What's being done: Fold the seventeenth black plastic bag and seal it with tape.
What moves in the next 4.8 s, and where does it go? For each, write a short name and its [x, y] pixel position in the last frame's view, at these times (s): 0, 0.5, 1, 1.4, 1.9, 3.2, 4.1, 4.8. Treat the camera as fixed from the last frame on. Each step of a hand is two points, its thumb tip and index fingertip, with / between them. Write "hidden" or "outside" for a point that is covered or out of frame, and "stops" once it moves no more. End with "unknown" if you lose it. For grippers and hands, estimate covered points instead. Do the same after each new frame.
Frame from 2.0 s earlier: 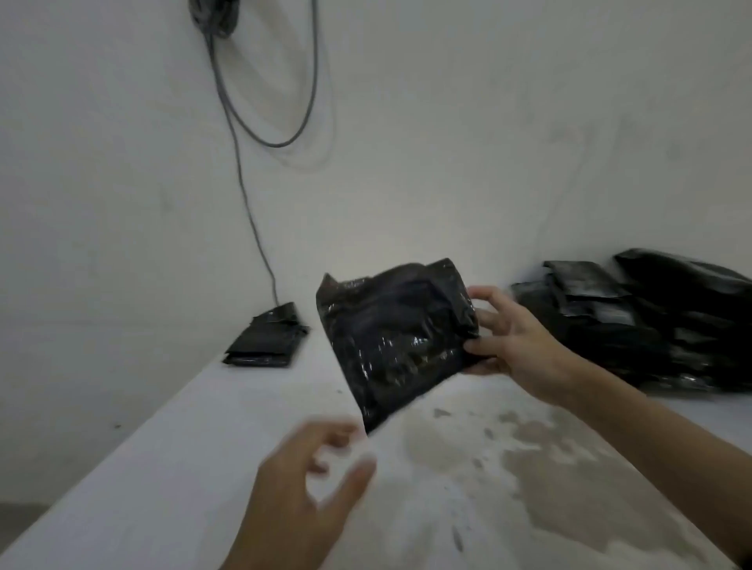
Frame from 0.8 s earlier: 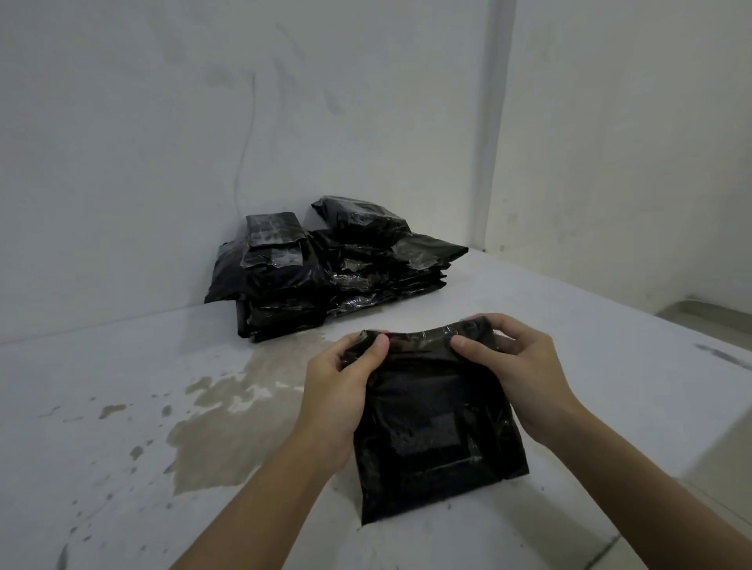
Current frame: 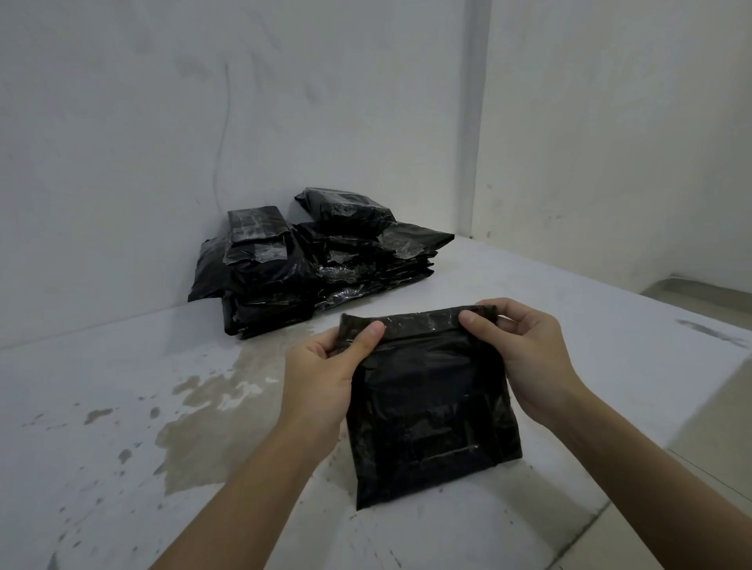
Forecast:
wide black plastic bag: [430, 403] [442, 400] [458, 404] [471, 407] [457, 399] [458, 431] [462, 438] [456, 440]
left hand: [380, 324]/[386, 326] [385, 317]/[398, 320] [391, 314]/[406, 314] [403, 313]/[412, 315] [398, 315]/[397, 311] [391, 369]/[398, 379] [410, 422]/[410, 428] [424, 399]/[412, 376]
right hand: [461, 315]/[465, 315] [479, 311]/[479, 313] [497, 316]/[491, 314] [520, 317]/[514, 319] [513, 321]/[514, 316] [503, 377]/[500, 384] [518, 436]/[500, 434] [485, 400]/[488, 385]

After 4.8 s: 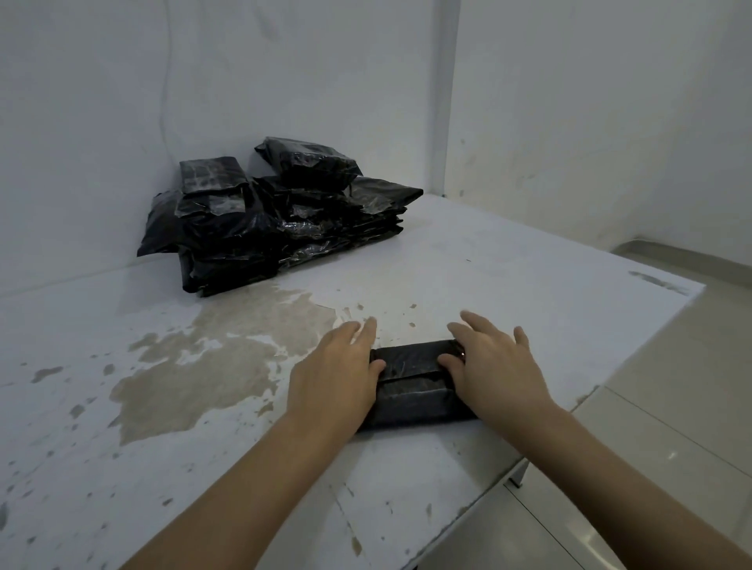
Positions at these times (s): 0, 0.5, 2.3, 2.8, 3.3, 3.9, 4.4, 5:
left hand: [384, 347]/[374, 327] [354, 374]/[362, 313] [438, 409]/[448, 367] [438, 409]/[449, 364] [437, 405]/[445, 367] [438, 407]/[448, 364] [439, 407]/[447, 373] [442, 404]/[453, 365]
right hand: [443, 347]/[448, 334] [455, 359]/[450, 326] [516, 269]/[523, 263] [512, 275]/[517, 263] [507, 271]/[506, 269] [505, 260]/[505, 259] [508, 244]/[501, 247] [505, 239]/[492, 242]

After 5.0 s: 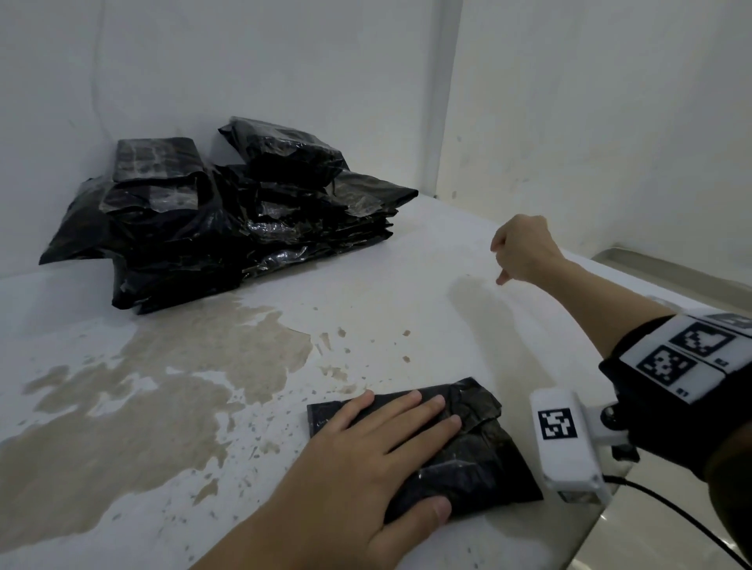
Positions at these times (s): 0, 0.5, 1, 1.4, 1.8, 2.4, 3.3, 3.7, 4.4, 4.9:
wide black plastic bag: [429, 452] [429, 452] [430, 453] [432, 471] [422, 463] [424, 453] [419, 465] [420, 462] stops
strip of clear tape: hidden hidden [453, 197] [429, 245] [364, 321] [395, 345] [411, 415] [412, 421] [412, 423] [404, 426]
left hand: [452, 490]/[461, 422] [453, 501]/[471, 411] [452, 497]/[457, 405] [378, 397]/[378, 389] [322, 354]/[380, 412] [314, 388]/[341, 397] [315, 400]/[329, 425] [323, 409]/[323, 439] [327, 403]/[300, 453] [325, 397]/[296, 477]
right hand: [511, 253]/[496, 255] [503, 200]/[483, 201] [500, 131]/[476, 140] [500, 137]/[472, 147] [444, 198]/[408, 213] [481, 290]/[465, 292] [505, 415]/[498, 418] [502, 418]/[490, 427] [496, 429]/[480, 440] [494, 433]/[455, 397]

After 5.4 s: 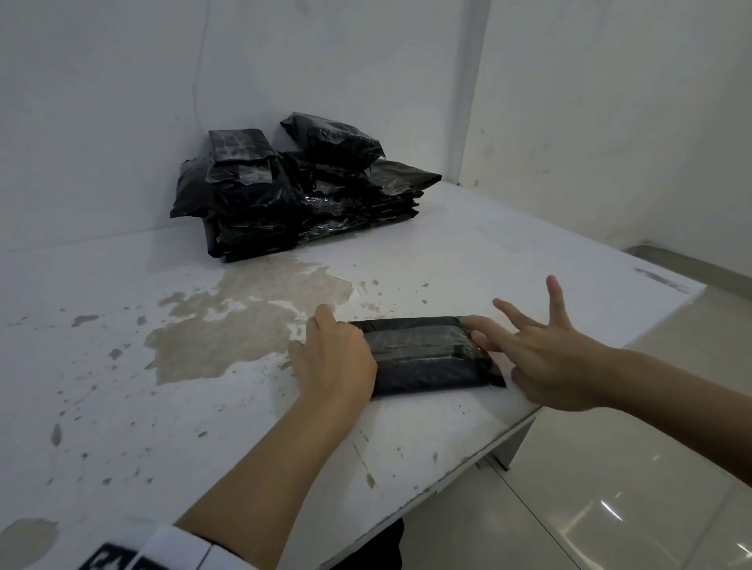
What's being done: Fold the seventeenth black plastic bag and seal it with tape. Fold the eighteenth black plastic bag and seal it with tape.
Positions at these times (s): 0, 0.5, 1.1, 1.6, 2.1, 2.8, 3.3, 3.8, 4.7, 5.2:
wide black plastic bag: [421, 356] [407, 356] [426, 356] [416, 355] [416, 355] [322, 354] [214, 103] hidden hidden [239, 146]
left hand: [349, 329]/[350, 341] [366, 324]/[357, 327] [413, 323]/[356, 318] [369, 321]/[352, 321] [346, 345]/[362, 331] [246, 378]/[259, 315] [80, 416]/[104, 408] unknown
right hand: [516, 352]/[468, 305] [401, 329]/[446, 325] [456, 323]/[455, 339] [427, 318]/[458, 336] [454, 328]/[463, 353] [306, 386]/[307, 303] [187, 116]/[244, 109] unknown

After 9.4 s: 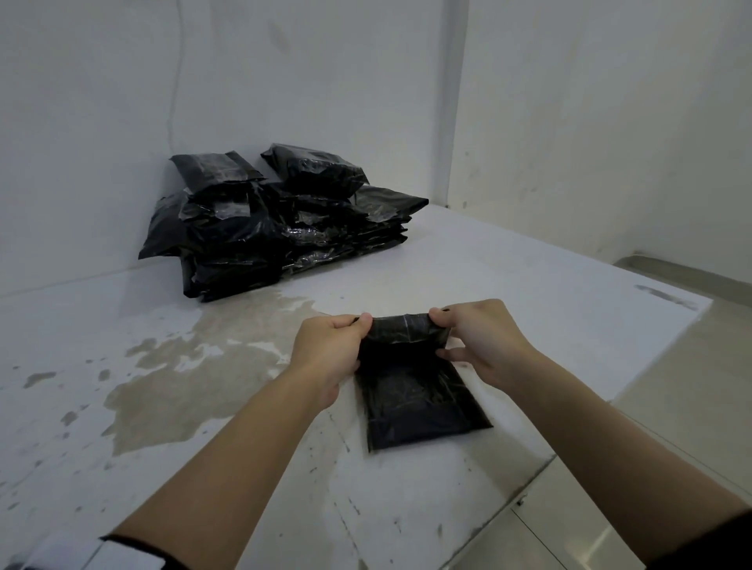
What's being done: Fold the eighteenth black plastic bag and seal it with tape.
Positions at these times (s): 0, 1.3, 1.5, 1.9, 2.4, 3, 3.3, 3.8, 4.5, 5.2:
narrow black plastic bag: [415, 385] [425, 401] [424, 399] [426, 399] [425, 399] [422, 402] [460, 386] [459, 386] [447, 347] [419, 331]
left hand: [368, 313]/[374, 317] [402, 385]/[397, 390] [395, 400]/[385, 408] [358, 423]/[375, 411] [395, 389]/[395, 404] [400, 380]/[399, 341] [434, 367]/[429, 331] [424, 373]/[453, 329] [475, 368]/[465, 322] [447, 353]/[442, 346]
right hand: [430, 316]/[426, 323] [443, 393]/[426, 382] [440, 382]/[433, 383] [449, 376]/[443, 381] [445, 373]/[433, 372] [434, 369]/[417, 345] [469, 355]/[452, 329] [477, 365]/[456, 359] [522, 284]/[520, 280] [506, 267]/[529, 261]

